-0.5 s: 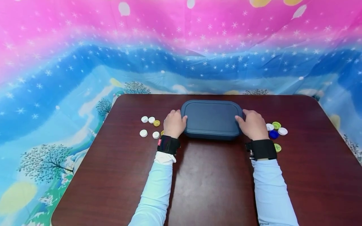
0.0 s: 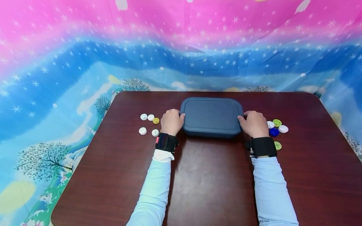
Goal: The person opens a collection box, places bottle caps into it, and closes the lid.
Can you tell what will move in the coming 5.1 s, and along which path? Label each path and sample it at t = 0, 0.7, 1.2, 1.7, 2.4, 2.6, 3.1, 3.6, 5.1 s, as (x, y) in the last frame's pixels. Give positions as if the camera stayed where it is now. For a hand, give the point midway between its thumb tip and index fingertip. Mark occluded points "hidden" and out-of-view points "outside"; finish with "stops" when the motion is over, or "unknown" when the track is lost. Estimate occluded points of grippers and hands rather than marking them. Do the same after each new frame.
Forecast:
dark blue-gray box lid: (212, 116) (213, 113) (214, 106) (216, 107) (215, 149) (214, 156) (212, 166) (211, 169) (211, 170)
left hand: (183, 115) (183, 112) (180, 104) (176, 107) (173, 146) (173, 152) (172, 159) (174, 162) (183, 119)
right hand: (242, 116) (244, 113) (251, 105) (257, 110) (255, 149) (252, 158) (245, 167) (245, 169) (285, 131)

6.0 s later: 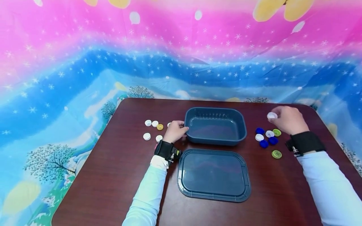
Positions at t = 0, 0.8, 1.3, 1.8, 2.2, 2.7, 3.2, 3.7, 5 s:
white bottle cap: (272, 116) (206, 114) (193, 122) stops
lime green bottle cap: (277, 132) (277, 132) (277, 132) (277, 132) (277, 132) (277, 132) (277, 132) (277, 132) (265, 113)
right hand: (270, 117) (206, 116) (193, 123) (192, 124) (200, 119) (244, 106) (279, 123) (276, 132) (263, 114)

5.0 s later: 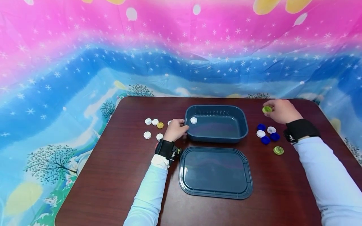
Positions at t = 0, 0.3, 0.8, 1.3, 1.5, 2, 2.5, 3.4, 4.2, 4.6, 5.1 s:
lime green bottle cap: (267, 109) (247, 102) (216, 106) (203, 117) stops
right hand: (265, 110) (244, 103) (214, 108) (202, 121) (201, 123) (199, 122) (200, 119) (243, 106) (270, 126) stops

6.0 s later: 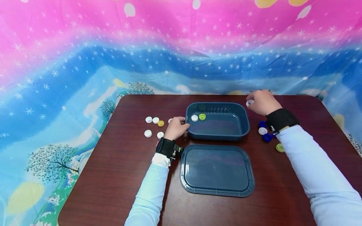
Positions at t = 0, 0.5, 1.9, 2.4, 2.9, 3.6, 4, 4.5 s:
white bottle cap: (250, 103) (222, 104) (207, 116) (210, 116) stops
right hand: (248, 102) (221, 105) (209, 117) (210, 118) (217, 109) (254, 106) (270, 118) (275, 130)

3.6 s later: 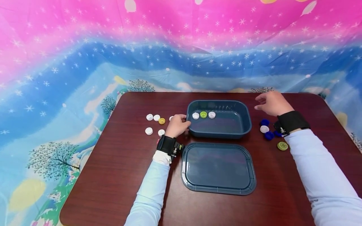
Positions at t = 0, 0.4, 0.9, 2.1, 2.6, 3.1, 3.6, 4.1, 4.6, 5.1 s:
blue bottle cap: (278, 134) (278, 134) (278, 132) (281, 129) (276, 115) (250, 103) (227, 105) (219, 110) (217, 113) (217, 115)
right hand: (257, 104) (273, 116) (277, 129) (278, 130) (273, 115) (247, 105) (225, 106) (217, 111) (217, 114) (219, 118)

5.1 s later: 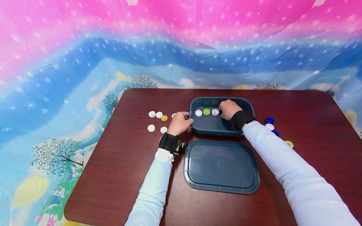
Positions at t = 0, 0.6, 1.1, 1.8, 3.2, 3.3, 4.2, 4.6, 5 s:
blue bottle cap: (270, 121) (270, 121) (270, 121) (270, 121) (267, 119) (267, 117) (232, 99) (211, 107) (200, 114)
right hand: (223, 116) (222, 112) (233, 103) (268, 109) (266, 119) (266, 118) (229, 101) (209, 110) (199, 118)

